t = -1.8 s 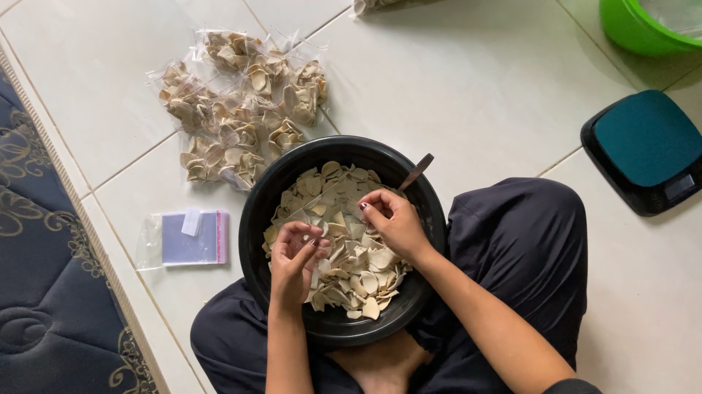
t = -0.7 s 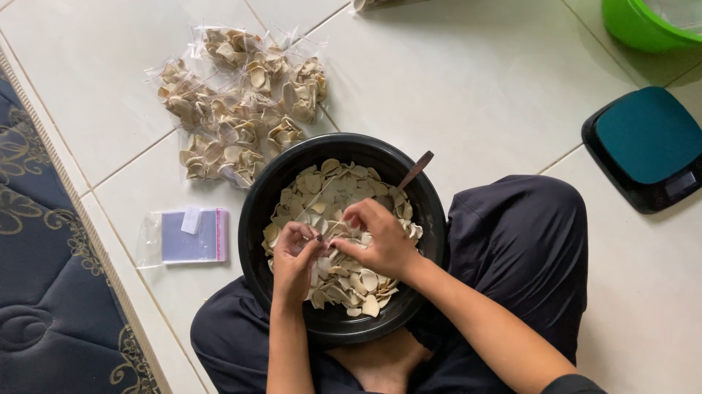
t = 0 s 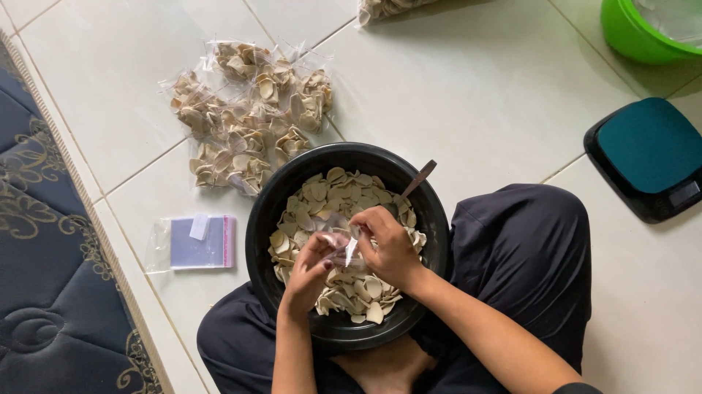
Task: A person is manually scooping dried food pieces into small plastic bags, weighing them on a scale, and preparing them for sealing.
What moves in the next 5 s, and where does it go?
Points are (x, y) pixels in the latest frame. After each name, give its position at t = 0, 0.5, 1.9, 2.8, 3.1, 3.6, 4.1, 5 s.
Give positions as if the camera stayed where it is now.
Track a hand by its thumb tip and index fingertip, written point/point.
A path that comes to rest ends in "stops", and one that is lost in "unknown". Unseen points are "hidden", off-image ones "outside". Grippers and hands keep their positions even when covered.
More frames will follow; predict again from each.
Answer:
small clear plastic bag: (338, 241) (325, 245) (337, 239) (337, 238) (337, 231) (324, 223) (305, 221) (289, 219)
metal spoon: (408, 189) (408, 189) (408, 189) (408, 189) (408, 189) (396, 185) (388, 179) (343, 219)
left hand: (331, 262)/(333, 247) (287, 240)/(311, 215) (330, 240)/(311, 223) (341, 243)/(338, 237) (326, 235)/(324, 231) (304, 228)/(302, 227) (281, 232)/(279, 232) (267, 235)/(266, 235)
right hand: (363, 229)/(352, 223) (352, 233)/(341, 234) (350, 239)/(354, 207) (346, 241)/(350, 212) (373, 200)/(382, 186) (396, 180)/(398, 180) (412, 171)/(405, 174) (357, 200)/(350, 217)

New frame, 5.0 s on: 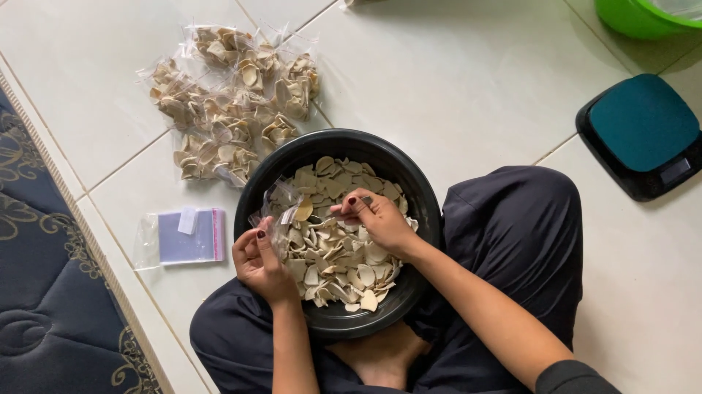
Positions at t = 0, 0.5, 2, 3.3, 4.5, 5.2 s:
small clear plastic bag: (281, 216) (287, 220) (310, 223) (277, 220) (279, 221) (278, 213)
metal spoon: (335, 213) (347, 222) (345, 222) (350, 179) (334, 202) (350, 209)
left hand: (259, 233)/(258, 233) (267, 231)/(265, 231) (310, 223)/(307, 221) (255, 233)/(255, 232) stops
right hand: (349, 193)/(342, 211) (355, 194)/(350, 214) (358, 204)/(343, 214) (383, 171)/(364, 175) (363, 186)/(348, 193) (366, 184)/(356, 195)

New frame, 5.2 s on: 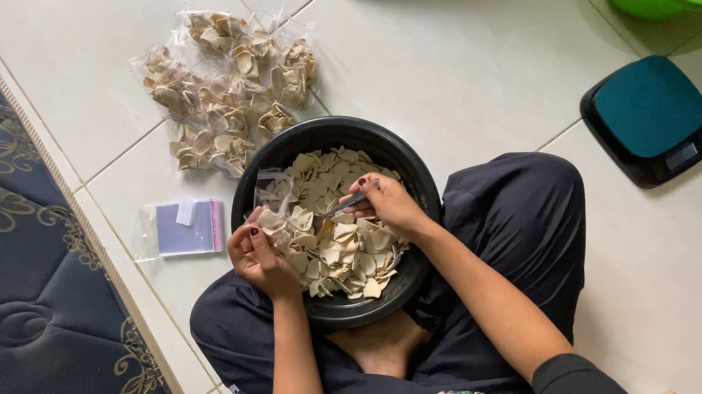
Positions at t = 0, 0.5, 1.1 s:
small clear plastic bag: (274, 208) (283, 204) (298, 204)
metal spoon: (347, 204) (378, 177) (393, 164)
left hand: (250, 231)/(250, 232) (262, 224)/(260, 223) (285, 218)/(282, 216)
right hand: (363, 178)/(353, 189) (415, 141)/(403, 154) (453, 133)/(433, 144)

